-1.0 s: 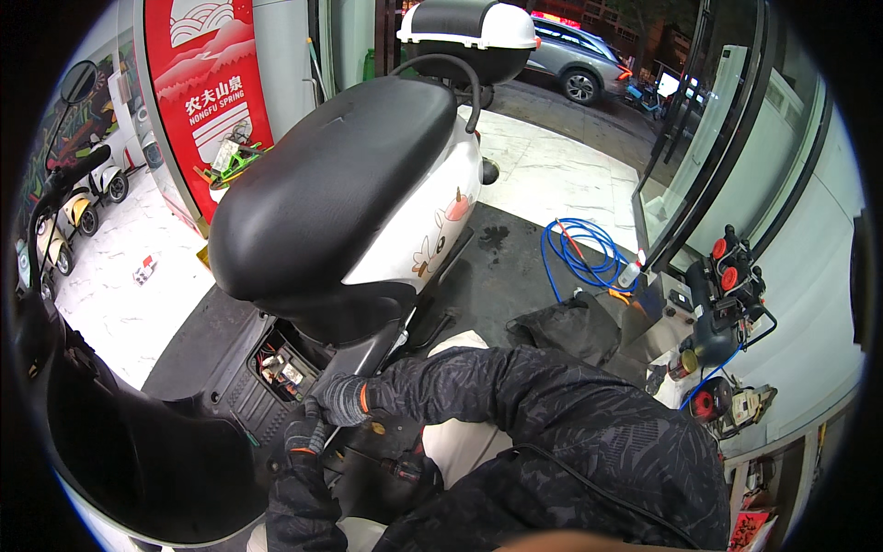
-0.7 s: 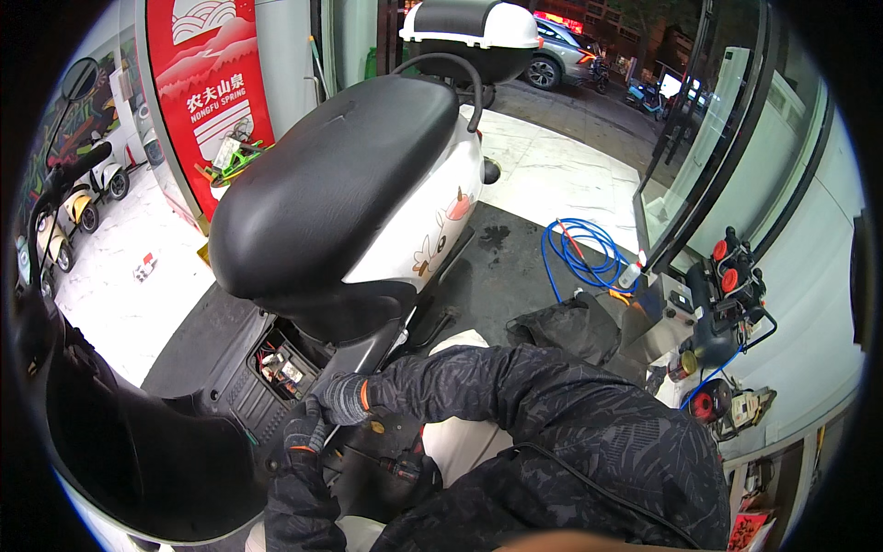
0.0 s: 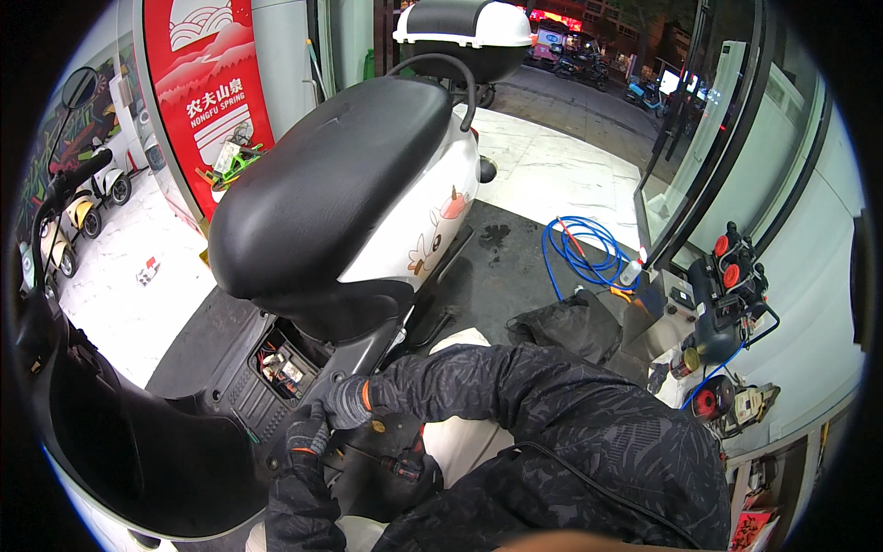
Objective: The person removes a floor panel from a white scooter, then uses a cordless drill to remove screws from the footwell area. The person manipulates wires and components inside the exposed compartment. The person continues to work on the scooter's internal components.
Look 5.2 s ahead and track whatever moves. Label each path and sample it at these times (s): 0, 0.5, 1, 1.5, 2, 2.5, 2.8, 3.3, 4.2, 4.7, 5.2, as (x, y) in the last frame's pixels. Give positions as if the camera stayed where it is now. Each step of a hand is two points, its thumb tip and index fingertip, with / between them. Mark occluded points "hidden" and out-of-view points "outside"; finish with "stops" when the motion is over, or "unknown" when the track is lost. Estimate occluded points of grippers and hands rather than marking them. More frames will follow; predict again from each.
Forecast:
left hand: (315, 400)/(315, 410) (317, 403)/(318, 410) (321, 405)/(319, 410) (323, 406)/(320, 411) (324, 407)/(323, 412) (324, 406)/(321, 411) (326, 406)/(322, 411) (327, 405)/(326, 410) (266, 544)/(280, 526) outside/(216, 547) (197, 551)/(210, 533)
right hand: (330, 422)/(331, 416) (339, 417)/(341, 412) (350, 417)/(348, 413) (342, 422)/(340, 416) (345, 422)/(345, 416) (347, 421)/(341, 420) (347, 419)/(342, 418) (341, 421)/(342, 412) (356, 410)/(351, 405) (347, 410)/(347, 405) (347, 410)/(343, 408)

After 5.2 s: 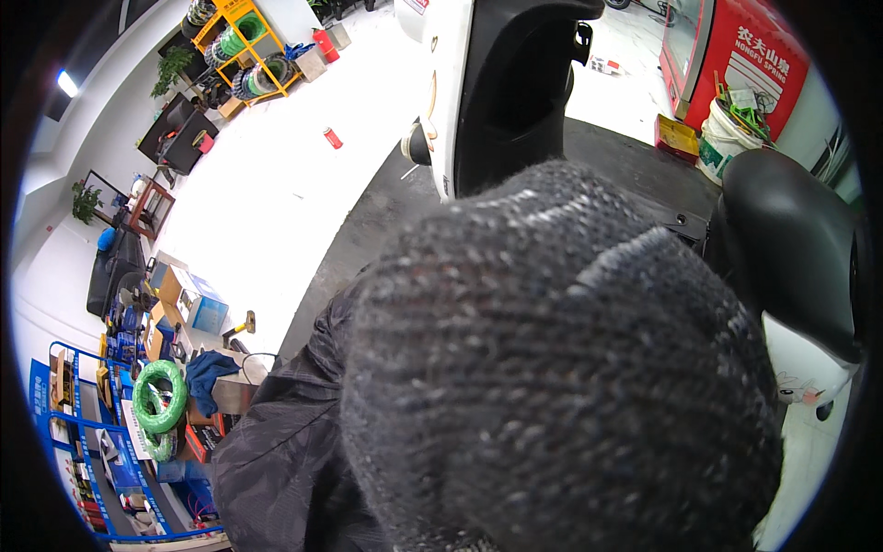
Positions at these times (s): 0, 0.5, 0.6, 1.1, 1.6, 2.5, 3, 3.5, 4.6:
left hand: (595, 289)/(604, 292) (586, 186)/(597, 209) (577, 189)/(587, 217) (607, 284)/(619, 301) (625, 322)/(633, 330) (630, 386)/(634, 374) (654, 466)/(682, 459) (611, 341)/(617, 331) (587, 372)/(573, 362)
right hand: (621, 335)/(619, 329) (616, 329)/(622, 329) (616, 331)/(624, 329) (631, 335)/(634, 333) (603, 347)/(610, 335) (607, 344)/(600, 335) (746, 439)/(738, 430) (673, 363)/(659, 372) (643, 418)/(636, 405)

